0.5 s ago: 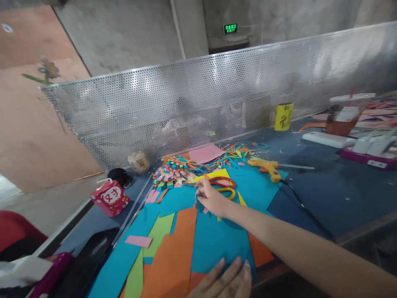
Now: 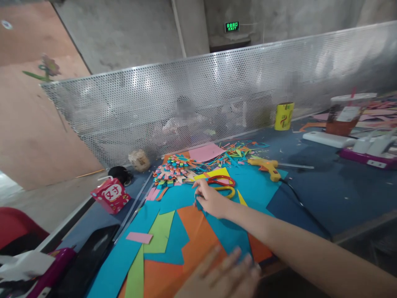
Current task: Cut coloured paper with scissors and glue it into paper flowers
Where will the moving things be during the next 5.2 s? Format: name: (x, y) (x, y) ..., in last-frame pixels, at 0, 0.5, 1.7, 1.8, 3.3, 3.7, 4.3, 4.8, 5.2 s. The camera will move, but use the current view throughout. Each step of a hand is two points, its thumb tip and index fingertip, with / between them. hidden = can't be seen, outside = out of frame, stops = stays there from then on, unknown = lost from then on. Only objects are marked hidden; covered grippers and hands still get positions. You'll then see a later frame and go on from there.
small teal paper strip: (198, 204) (198, 205) (199, 201) (199, 201) (188, 213) (187, 215) (186, 209) (189, 200) (195, 201)
orange paper offcut: (201, 242) (199, 243) (165, 245) hidden (161, 249) (158, 256) stops
left hand: (238, 295)/(257, 270) (218, 277)/(227, 248) (193, 234)/(197, 204) (194, 251)/(199, 212) (176, 273)/(197, 246) unknown
right hand: (198, 199)/(195, 192) (199, 199)/(194, 193) (202, 197)/(196, 188) (202, 197)/(196, 188) (191, 216)/(181, 210) (191, 217)/(182, 213) (191, 213)/(185, 205) (189, 206)/(195, 189) (196, 196)/(202, 183)

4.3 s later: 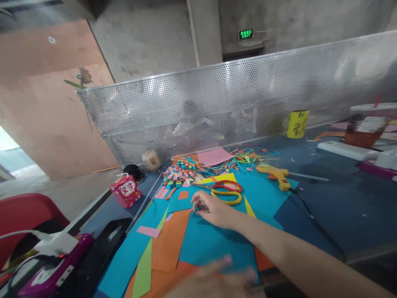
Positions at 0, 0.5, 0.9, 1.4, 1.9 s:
small teal paper strip: (194, 208) (198, 199) (202, 201) (199, 204) (200, 201)
left hand: outside (194, 204)/(198, 193) (201, 211)/(196, 192) (200, 210)/(202, 197) (199, 207)/(200, 196)
right hand: (198, 213)/(193, 204) (197, 205)/(203, 190) (203, 196)/(210, 185) (200, 204)/(207, 188) (202, 204)/(205, 190)

